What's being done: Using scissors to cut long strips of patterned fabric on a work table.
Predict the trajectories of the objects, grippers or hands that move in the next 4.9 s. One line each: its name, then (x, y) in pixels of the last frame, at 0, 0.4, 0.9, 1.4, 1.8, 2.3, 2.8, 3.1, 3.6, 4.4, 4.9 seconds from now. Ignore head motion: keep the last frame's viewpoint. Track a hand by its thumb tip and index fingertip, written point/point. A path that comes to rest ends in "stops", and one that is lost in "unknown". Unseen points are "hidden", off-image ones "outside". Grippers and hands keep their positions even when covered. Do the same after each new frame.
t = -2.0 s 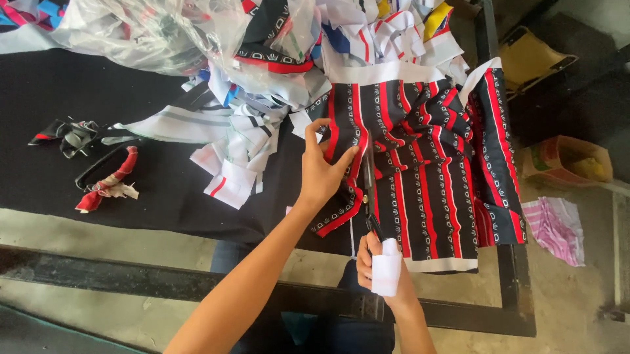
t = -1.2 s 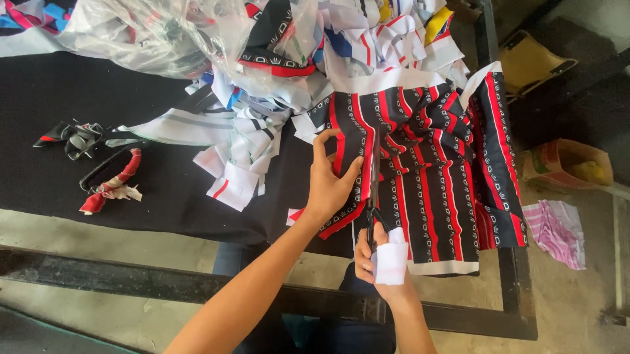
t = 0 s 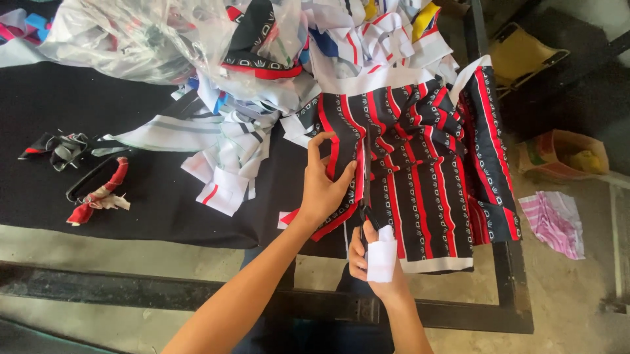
left hand: (354, 161)/(338, 137) (353, 160)/(335, 137) (352, 163)/(336, 138) (356, 165)/(339, 140) (354, 162)/(335, 138) (353, 157)/(327, 133) (352, 158)/(326, 130) (356, 161)/(331, 133) (356, 163)/(330, 132) (358, 166)/(336, 132) (360, 170)/(340, 132)
right hand: (367, 222)/(361, 254) (368, 230)/(360, 257) (368, 227)/(361, 255) (371, 224)/(363, 255) (381, 230)/(372, 248) (367, 233)/(362, 262) (366, 235)/(364, 260) (369, 238)/(369, 256) (370, 235)/(367, 259) (375, 240)/(375, 256) (376, 235)/(375, 255)

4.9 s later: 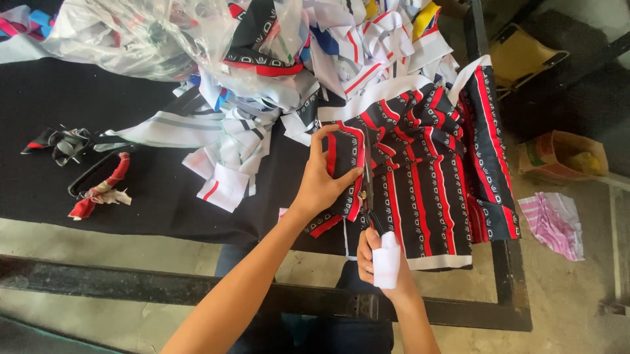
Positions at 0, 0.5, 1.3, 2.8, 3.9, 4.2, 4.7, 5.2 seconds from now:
left hand: (360, 168)/(340, 131) (350, 151)/(325, 130) (356, 163)/(336, 126) (349, 149)/(322, 124) (358, 163)/(335, 122) (357, 164)/(336, 121) (359, 170)/(343, 123) (350, 153)/(332, 123)
right hand: (375, 234)/(374, 253) (374, 237)/(370, 259) (371, 235)/(373, 257) (369, 252)/(377, 265) (376, 240)/(379, 259) (382, 241)/(379, 261) (385, 242)/(386, 261) (382, 246)/(380, 266)

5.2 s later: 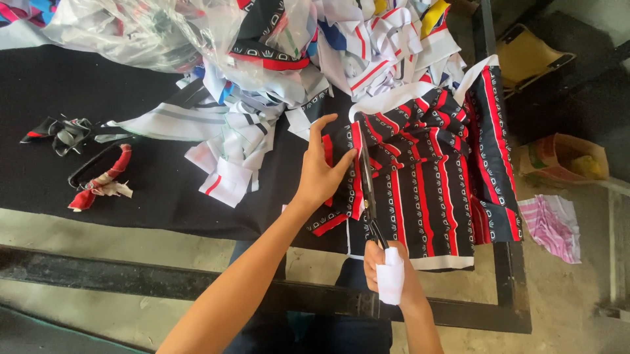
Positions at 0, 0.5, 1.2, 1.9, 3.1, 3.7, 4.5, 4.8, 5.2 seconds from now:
left hand: (355, 150)/(337, 119) (360, 159)/(342, 116) (362, 162)/(344, 114) (356, 151)/(334, 115) (349, 157)/(327, 112) (351, 164)/(336, 111) (355, 164)/(336, 110) (359, 172)/(342, 111) (355, 151)/(329, 114)

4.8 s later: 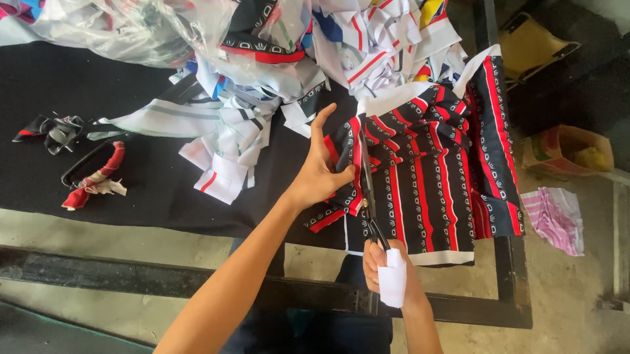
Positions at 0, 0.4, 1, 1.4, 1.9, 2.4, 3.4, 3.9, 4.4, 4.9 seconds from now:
left hand: (356, 167)/(338, 106) (352, 146)/(325, 109) (350, 148)/(324, 107) (352, 151)/(323, 104) (349, 147)/(318, 102) (359, 160)/(327, 107) (363, 165)/(334, 108) (364, 170)/(339, 109) stops

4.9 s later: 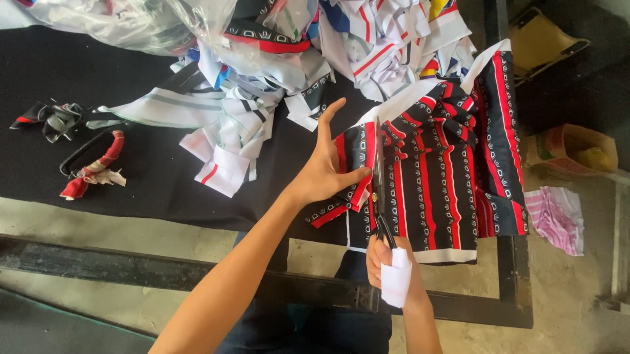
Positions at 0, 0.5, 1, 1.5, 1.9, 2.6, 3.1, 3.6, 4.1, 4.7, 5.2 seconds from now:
black-handled scissors: (378, 198) (380, 198) (383, 197) (384, 196) (386, 195) (396, 192) (398, 192) (396, 194) (399, 195) (416, 193) (451, 138)
black and red patterned fabric strip: (357, 160) (360, 163) (363, 164) (365, 165) (367, 166) (377, 170) (379, 175) (371, 171) (375, 172) (364, 177) (337, 185)
left hand: (368, 170)/(348, 104) (370, 175)/(351, 107) (371, 180)/(359, 113) (373, 182)/(364, 117) (376, 187)/(366, 118) (382, 197)/(380, 126) (379, 206)/(382, 129) (381, 181)/(372, 126) (378, 181)/(378, 131) (370, 171)/(366, 122) (333, 219)/(338, 149)
right hand: (386, 239)/(390, 265) (385, 238)/(391, 264) (385, 243)/(382, 264) (386, 239)/(385, 261) (387, 238)/(386, 262) (396, 236)/(386, 260) (398, 234)/(387, 260) (412, 245)/(407, 263) (418, 243)/(410, 265) (409, 243)/(404, 258) (441, 167)/(429, 188)

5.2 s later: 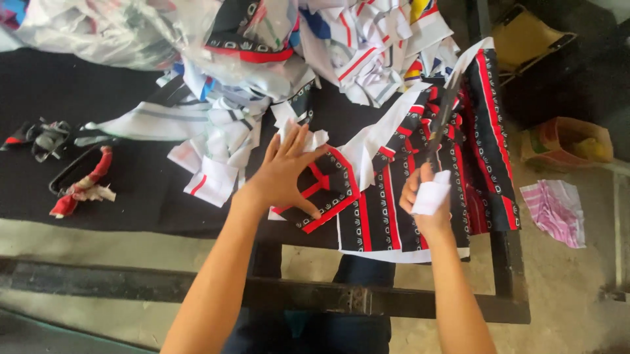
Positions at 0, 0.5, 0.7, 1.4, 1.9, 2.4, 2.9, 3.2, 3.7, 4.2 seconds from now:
black-handled scissors: (436, 136) (437, 137) (437, 141) (439, 140) (417, 144) (392, 159) (412, 146) (404, 149) (395, 145) (400, 139)
black and red striped fabric sheet: (408, 177) (408, 177) (408, 177) (403, 155) (389, 122) (397, 132) (391, 123) (387, 114) (388, 104) (388, 104)
black and red patterned fabric strip: (325, 187) (312, 172) outside hidden hidden hidden hidden hidden hidden hidden
left hand: (322, 221)/(325, 152) (316, 139)/(341, 140) outside (289, 47)/(296, 54) outside (361, 90)/(360, 51) (382, 26)/outside (383, 16)/outside (389, 35)/outside (309, 156)/(286, 132)
right hand: (428, 165)/(417, 187) (429, 162)/(415, 184) (428, 166)/(416, 187) (430, 171)/(410, 188) (421, 180)/(396, 194) (381, 199)/(378, 220) (381, 195)/(390, 208) (373, 197)/(386, 208) (368, 192)/(378, 200) (382, 154)/(371, 177)

